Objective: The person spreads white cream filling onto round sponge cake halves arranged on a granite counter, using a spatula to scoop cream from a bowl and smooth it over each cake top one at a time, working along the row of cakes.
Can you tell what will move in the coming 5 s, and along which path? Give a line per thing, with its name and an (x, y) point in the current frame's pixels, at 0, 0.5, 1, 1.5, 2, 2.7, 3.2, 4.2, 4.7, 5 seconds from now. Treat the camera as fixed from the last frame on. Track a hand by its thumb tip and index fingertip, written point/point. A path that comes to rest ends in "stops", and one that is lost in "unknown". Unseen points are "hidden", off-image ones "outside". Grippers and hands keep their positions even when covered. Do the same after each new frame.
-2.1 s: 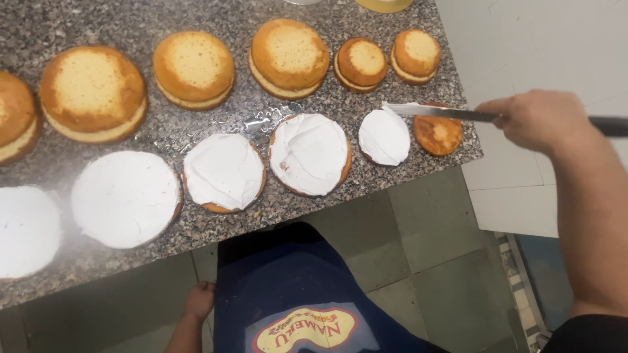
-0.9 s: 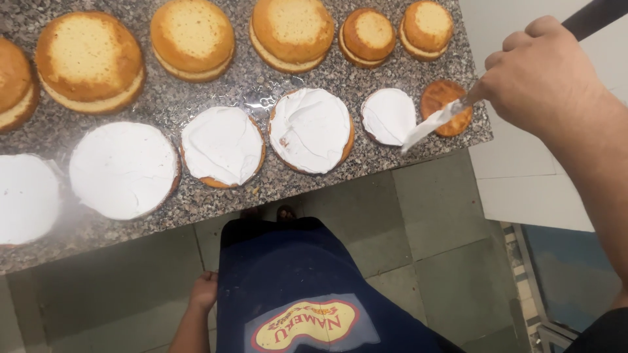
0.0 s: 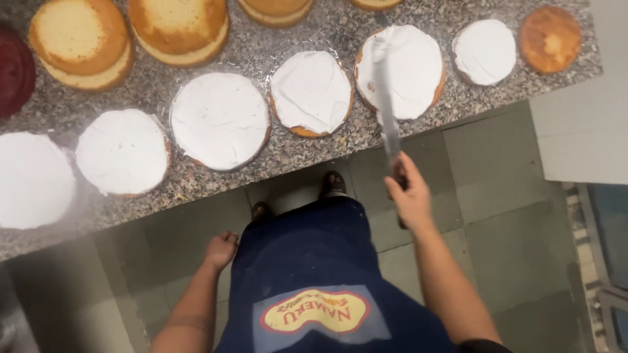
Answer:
long metal spatula with black handle: (391, 132) (369, 192) (339, 123) (334, 136) (361, 200) (365, 202) (478, 183) (391, 154) (410, 136) (404, 136)
left hand: (236, 233)/(237, 241) (190, 268)/(188, 267) (207, 252)/(207, 252) (213, 269)/(208, 266) (225, 254)/(225, 256) (228, 243)/(228, 246) (219, 244)/(217, 244) (224, 242)/(227, 245) (217, 241)/(217, 242) (221, 244)/(222, 247)
right hand: (387, 180)/(397, 156) (362, 225)/(370, 208) (337, 168)/(334, 162) (341, 181)/(332, 181) (363, 224)/(359, 234) (373, 232)/(380, 216) (444, 256)/(448, 233) (403, 208)/(406, 177) (417, 185)/(420, 156) (409, 184)/(417, 152)

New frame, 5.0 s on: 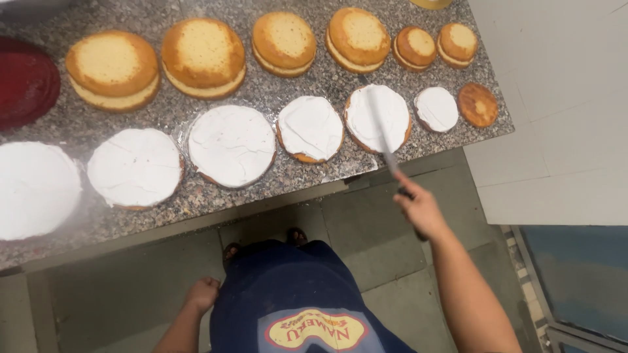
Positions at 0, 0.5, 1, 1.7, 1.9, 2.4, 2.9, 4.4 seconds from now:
long metal spatula with black handle: (391, 160) (413, 175) (409, 183) (458, 135) (471, 121) (465, 74) (428, 83) (465, 95)
left hand: (217, 279)/(216, 284) (215, 276)/(214, 281) (209, 278)/(207, 285) (203, 282)/(202, 288) (212, 291)/(210, 295) (228, 316)/(229, 322) (237, 299)/(241, 308) (266, 283)/(267, 289)
right hand: (399, 199)/(402, 172) (417, 213)/(415, 191) (413, 221)/(415, 195) (468, 162)/(478, 140) (496, 142)/(485, 124) (495, 76)/(469, 69) (460, 73)/(424, 84) (513, 75)/(478, 84)

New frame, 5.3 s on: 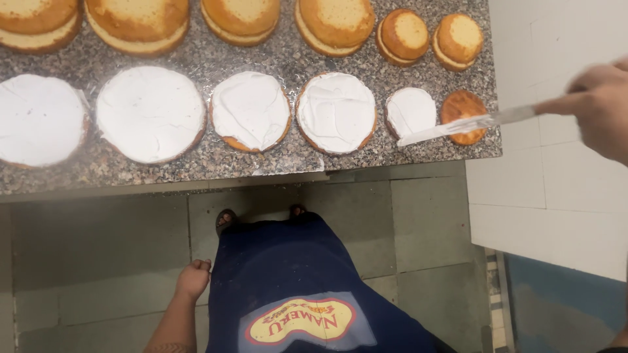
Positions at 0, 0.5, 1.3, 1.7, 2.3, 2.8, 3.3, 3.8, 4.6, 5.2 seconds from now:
long metal spatula with black handle: (520, 114) (412, 164) (429, 175) (434, 174) (330, 142) (316, 151) (349, 122) (307, 63) (317, 101) (299, 154)
left hand: (208, 260)/(208, 268) (209, 253)/(207, 259) (212, 240)/(212, 246) (211, 241)/(210, 250) (209, 240)/(209, 243) (194, 271)/(197, 279) (189, 256)/(194, 263) (183, 273)/(189, 281) (161, 266)/(165, 272) (160, 248)/(164, 251)
right hand: (573, 100)/(542, 103) (414, 211)/(422, 187) (429, 213)/(432, 192) (441, 209)/(440, 189) (353, 179)/(347, 155) (348, 181)/(337, 164) (365, 142)/(369, 127) (337, 66)/(315, 56) (360, 104)/(338, 94) (324, 189)/(320, 161)

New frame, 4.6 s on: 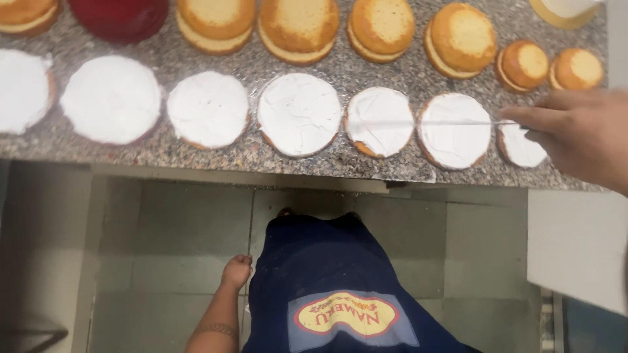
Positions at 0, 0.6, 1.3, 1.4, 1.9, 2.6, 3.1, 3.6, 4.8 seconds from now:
long metal spatula with black handle: (481, 123) (421, 168) (448, 204) (471, 198) (510, 195) (494, 178) (457, 251) (517, 260) (432, 196)
left hand: (250, 256)/(251, 262) (256, 239)/(256, 242) (272, 311)/(272, 315) (274, 319)/(273, 320) (284, 276)/(279, 281) (284, 259)/(278, 265) (273, 278)/(269, 284) (306, 255)/(302, 257) (271, 260)/(267, 262)
right hand: (535, 129)/(505, 118) (444, 205)/(440, 178) (462, 251)/(452, 222) (468, 250)/(470, 222) (484, 227)/(506, 214) (481, 217)/(470, 211) (457, 279)/(442, 279) (516, 292)/(502, 298) (429, 254)/(431, 237)

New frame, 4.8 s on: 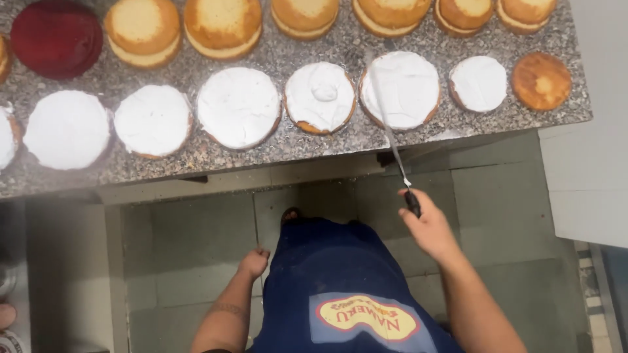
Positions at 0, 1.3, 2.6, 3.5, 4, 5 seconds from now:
long metal spatula with black handle: (395, 152) (389, 140) (456, 126) (445, 164) (468, 128) (466, 202)
left hand: (268, 250)/(267, 254) (274, 252)/(272, 258) (275, 252)/(273, 257) (267, 257)/(267, 263) (264, 245)/(260, 247) (290, 243)/(286, 246)
right hand: (402, 212)/(403, 194) (411, 177)/(401, 153) (458, 177)/(465, 152) (473, 201)/(461, 177) (448, 175)/(465, 155) (477, 237)/(477, 220)

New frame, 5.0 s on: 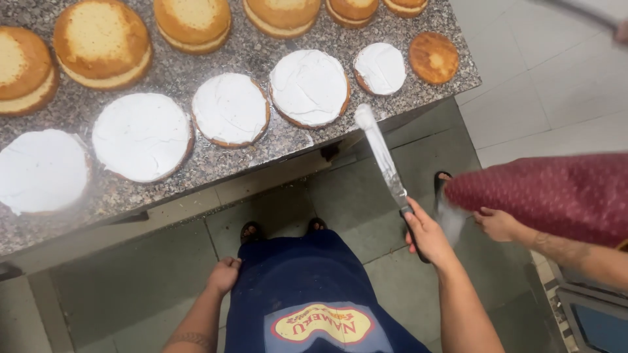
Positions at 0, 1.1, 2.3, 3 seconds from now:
long metal spatula with black handle: (394, 183) (436, 100) (367, 37) (417, 117)
left hand: (239, 259)/(236, 263) (228, 273)/(225, 278) (215, 274)/(220, 280) (228, 273)/(229, 278)
right hand: (407, 214)/(406, 198) (436, 159)/(438, 151) (413, 26)/(395, 21) (427, 159)/(431, 134)

